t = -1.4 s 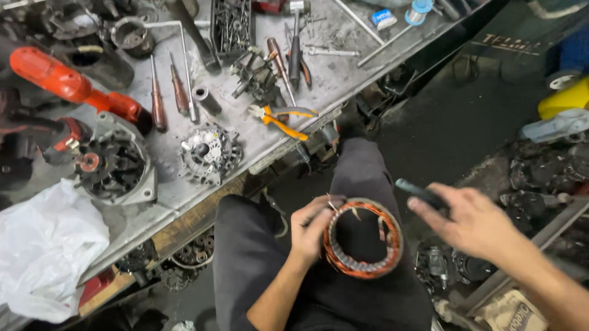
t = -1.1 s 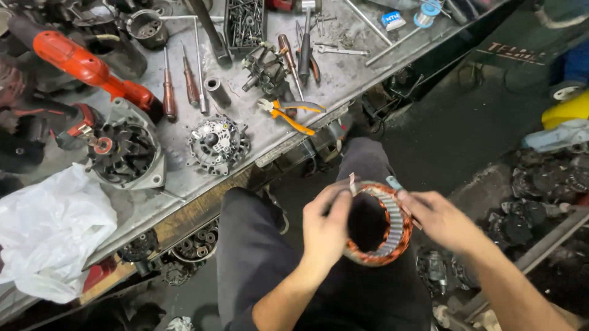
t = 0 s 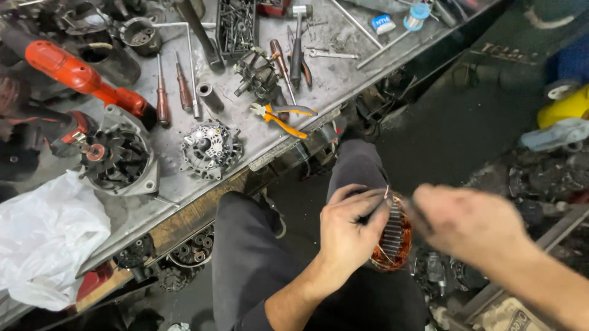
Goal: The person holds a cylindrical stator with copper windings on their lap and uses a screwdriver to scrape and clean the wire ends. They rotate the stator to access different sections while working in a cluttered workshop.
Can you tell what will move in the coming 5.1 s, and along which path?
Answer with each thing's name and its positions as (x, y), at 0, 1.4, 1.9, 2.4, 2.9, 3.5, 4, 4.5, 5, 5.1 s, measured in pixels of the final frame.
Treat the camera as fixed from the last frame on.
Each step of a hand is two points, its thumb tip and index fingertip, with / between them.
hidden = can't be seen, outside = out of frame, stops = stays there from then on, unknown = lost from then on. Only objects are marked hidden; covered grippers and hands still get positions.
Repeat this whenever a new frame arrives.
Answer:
stator with copper windings: (388, 234) (372, 242) (352, 232) (350, 233) (363, 247) (356, 199) (355, 197) (338, 227) (322, 215) (326, 212)
blue-gray scraping blade tool: (416, 215) (436, 179) (405, 171) (397, 185) (401, 201) (408, 199) (418, 189) (385, 198) (394, 196) (399, 195)
left hand: (389, 199)/(390, 192) (376, 201)/(373, 195) (356, 198)/(358, 186) (348, 200)/(352, 191) (366, 204)/(365, 193) (383, 216)/(377, 208) (378, 208)/(373, 203) (343, 191)/(349, 178) (311, 198)/(321, 178) (311, 195)/(323, 174)
right hand: (405, 207)/(433, 208) (429, 180)/(450, 194) (398, 168)/(421, 185) (387, 176)/(409, 191) (388, 191)/(417, 207) (406, 195)/(435, 210) (416, 191)/(442, 203) (383, 206)/(373, 210) (386, 205)/(373, 202) (386, 203)/(379, 192)

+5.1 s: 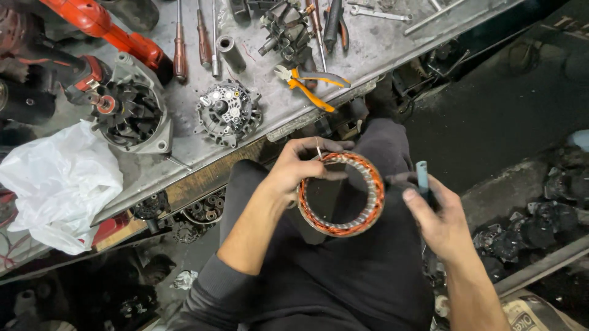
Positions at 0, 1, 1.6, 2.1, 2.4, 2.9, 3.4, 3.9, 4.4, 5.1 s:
stator with copper windings: (340, 194) (371, 224) (371, 230) (369, 230) (372, 239) (383, 240) (385, 241) (374, 241) (372, 235) (371, 236)
blue-gray scraping blade tool: (422, 184) (456, 244) (429, 208) (459, 192) (416, 215) (416, 217) (417, 209) (420, 214) (416, 206) (415, 212)
left hand: (326, 174)/(342, 152) (404, 196)/(402, 186) (402, 205)/(398, 198) (400, 205)/(396, 200) (404, 205)/(402, 198) (403, 201)/(390, 203) (402, 202)/(397, 200) (400, 209)/(395, 204) stops
right hand: (407, 191)/(400, 179) (429, 251)/(439, 240) (426, 200)/(446, 209) (454, 180)/(477, 203) (411, 205)/(437, 219) (411, 207)/(435, 222) (414, 205)/(440, 217) (414, 204)/(436, 217) (407, 196)/(430, 207) (406, 203)/(426, 214)

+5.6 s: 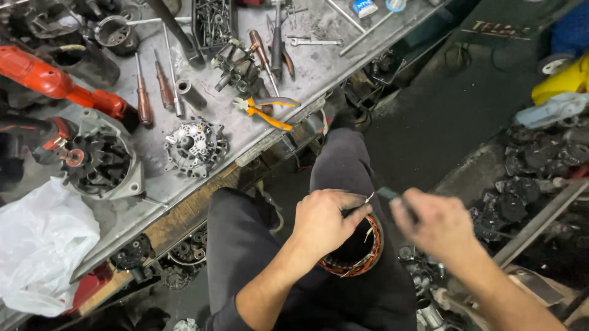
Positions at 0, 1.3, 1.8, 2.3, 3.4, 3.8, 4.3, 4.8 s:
stator with copper windings: (351, 242) (362, 243) (345, 243) (345, 246) (348, 249) (342, 246) (383, 245) (358, 235)
blue-gray scraping blade tool: (399, 202) (396, 207) (393, 200) (415, 167) (391, 206) (380, 220) (420, 179) (414, 209)
left hand: (367, 209)/(366, 203) (372, 201)/(366, 204) (361, 213)/(360, 205) (365, 218)/(363, 206) (361, 215)/(358, 210) (353, 216)/(352, 207) (389, 201)/(388, 194) (349, 220)/(372, 207)
right hand: (393, 201)/(409, 207) (388, 204)/(414, 211) (386, 198)/(401, 205) (410, 167)/(433, 180) (386, 204)/(414, 212) (368, 242)/(389, 212) (395, 192)/(398, 188) (399, 219)/(405, 220)

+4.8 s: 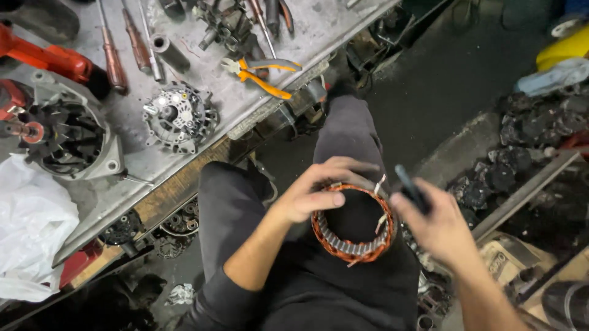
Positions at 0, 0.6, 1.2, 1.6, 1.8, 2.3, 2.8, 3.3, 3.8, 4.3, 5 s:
stator with copper windings: (353, 222) (352, 216) (359, 228) (371, 260) (382, 257) (394, 256) (361, 237) (339, 219) (316, 214) (316, 205) (361, 216)
blue-gray scraping blade tool: (411, 189) (398, 164) (423, 177) (431, 211) (437, 228) (424, 227) (434, 171) (398, 187) (379, 197) (373, 228) (414, 251)
left hand: (345, 206)/(369, 190) (357, 186)/(361, 168) (379, 201)/(381, 189) (395, 216)/(395, 205) (400, 215)/(400, 210) (402, 223)/(401, 215) (374, 202)/(372, 191) (336, 189)/(337, 175) (315, 193)/(317, 174) (321, 179)/(320, 162) (372, 172)/(386, 149)
right hand: (395, 200)/(401, 200) (371, 182)/(366, 174) (417, 180)/(420, 176) (428, 202)/(463, 212) (437, 220)/(468, 226) (425, 229)/(456, 233) (423, 178)/(438, 173) (379, 206)/(371, 192) (354, 225)/(360, 188) (345, 233)/(349, 187) (364, 255)/(392, 193)

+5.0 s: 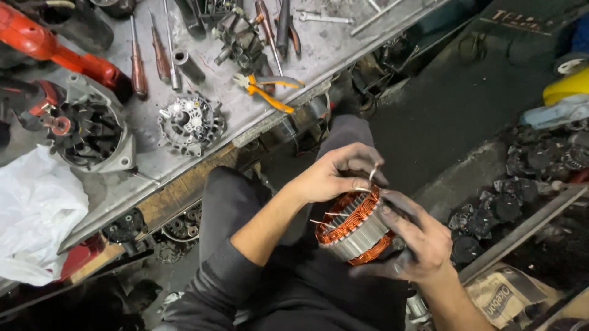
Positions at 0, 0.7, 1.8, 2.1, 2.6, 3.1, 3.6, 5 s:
stator with copper windings: (354, 225) (349, 207) (315, 220) (312, 222) (302, 191) (316, 211) (308, 207) (310, 204)
blue-gray scraping blade tool: (403, 261) (380, 235) (402, 226) (404, 223) (391, 186) (357, 159) (359, 153) (367, 149)
left hand: (369, 184)/(383, 163) (350, 200)/(341, 179) (374, 219)/(367, 215) (370, 221)/(363, 216) (364, 206)/(350, 208) (321, 185)/(319, 182) (315, 186)/(310, 176) (307, 166)/(312, 158)
right hand: (355, 263)/(385, 204) (332, 232)/(366, 193) (415, 219)/(410, 212) (399, 212)/(419, 225) (391, 183)/(407, 196) (354, 156)/(371, 167) (357, 148)/(370, 157) (356, 133)/(372, 146)

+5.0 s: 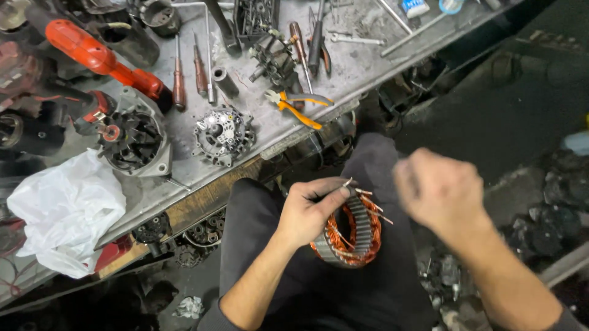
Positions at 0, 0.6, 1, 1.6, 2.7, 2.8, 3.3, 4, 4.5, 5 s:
stator with copper windings: (347, 228) (384, 246) (368, 215) (374, 218) (344, 325) outside outside outside outside outside
blue-gray scraping blade tool: (409, 178) (412, 219) (455, 230) (434, 212) (428, 270) (412, 272) (422, 322) outside outside outside
left hand: (346, 191)/(350, 183) (379, 215)/(379, 204) (403, 235)/(398, 215) (412, 247)/(406, 225) (344, 276)/(355, 264) (341, 313)/(356, 302) outside outside outside outside
right hand: (398, 162)/(414, 176) (402, 211)/(423, 218) (450, 226)/(468, 240) (436, 213)/(460, 235) (440, 275)/(423, 259) (417, 276)/(413, 263) (418, 325)/(412, 312) outside outside outside

